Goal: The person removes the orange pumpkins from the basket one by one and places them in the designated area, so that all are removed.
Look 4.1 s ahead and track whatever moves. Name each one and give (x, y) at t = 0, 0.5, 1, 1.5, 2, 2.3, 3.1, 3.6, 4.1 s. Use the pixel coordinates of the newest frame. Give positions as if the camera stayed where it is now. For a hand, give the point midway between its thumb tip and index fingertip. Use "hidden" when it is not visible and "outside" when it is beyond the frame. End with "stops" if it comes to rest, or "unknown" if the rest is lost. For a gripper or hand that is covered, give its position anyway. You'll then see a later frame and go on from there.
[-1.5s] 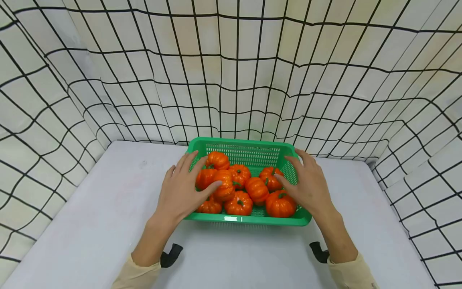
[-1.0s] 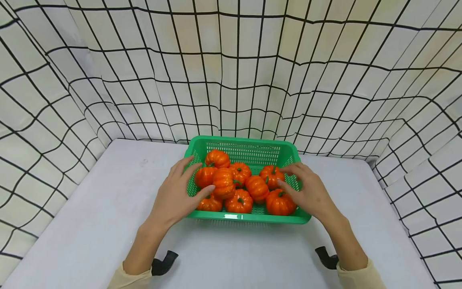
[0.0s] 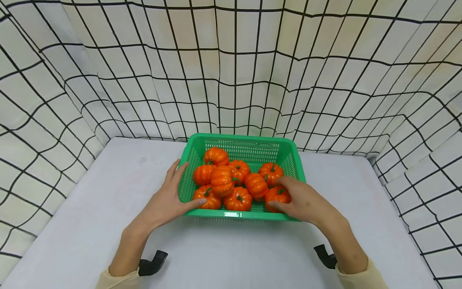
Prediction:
orange pumpkin: (278, 199) (277, 197) (276, 194) (273, 193) (282, 181) (290, 173) (310, 160) (317, 159) (317, 159)
right hand: (262, 193) (258, 193) (260, 191) (260, 191) (271, 178) (279, 170) (304, 159) (311, 158) (309, 157)

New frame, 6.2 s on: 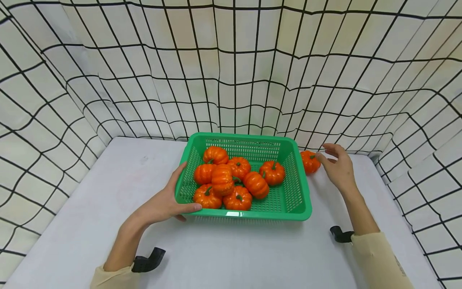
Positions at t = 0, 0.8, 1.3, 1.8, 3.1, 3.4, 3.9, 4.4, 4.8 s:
right hand: (310, 149) (283, 156) (266, 164) (255, 172) (246, 179) (243, 180) (245, 179) (244, 179) (247, 176)

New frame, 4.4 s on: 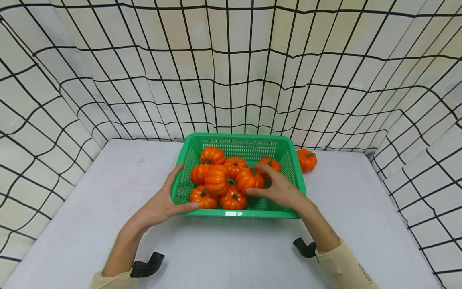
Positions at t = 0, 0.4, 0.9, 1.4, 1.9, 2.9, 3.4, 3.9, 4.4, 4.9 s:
orange pumpkin: (250, 181) (253, 177) (266, 163) (276, 158) (290, 154) (317, 149) (326, 150) (329, 153) (331, 155) (329, 161)
right hand: (241, 179) (243, 175) (258, 161) (269, 158) (283, 153) (311, 148) (320, 150) (323, 153) (324, 155) (322, 161)

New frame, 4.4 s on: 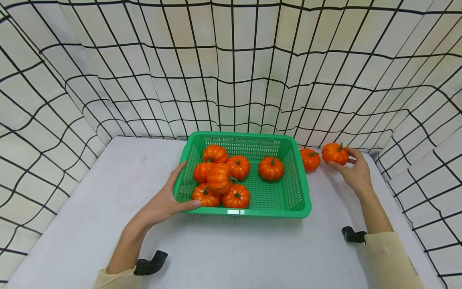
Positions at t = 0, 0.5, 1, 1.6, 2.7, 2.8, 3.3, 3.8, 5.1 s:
right hand: (328, 155) (326, 161) (331, 156) (315, 148) (266, 166) (262, 168) (247, 177) (238, 179) (212, 177)

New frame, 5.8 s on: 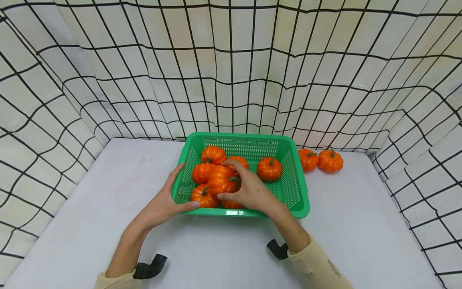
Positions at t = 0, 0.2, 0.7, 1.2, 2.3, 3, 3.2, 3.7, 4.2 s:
orange pumpkin: (222, 181) (224, 179) (239, 167) (251, 163) (281, 153) (305, 154) (317, 153) (339, 154) (353, 153)
right hand: (211, 179) (212, 177) (227, 164) (240, 160) (271, 151) (297, 151) (309, 150) (333, 152) (345, 153)

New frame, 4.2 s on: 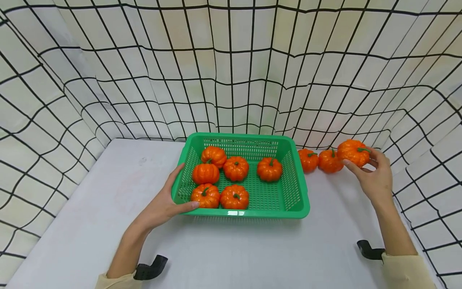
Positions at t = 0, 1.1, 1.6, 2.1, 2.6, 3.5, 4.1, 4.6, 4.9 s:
orange pumpkin: (353, 153) (364, 160) (362, 160) (359, 163) stops
right hand: (346, 153) (359, 161) (357, 161) (356, 162) (357, 163) (332, 149) (304, 155) (282, 164) (269, 169)

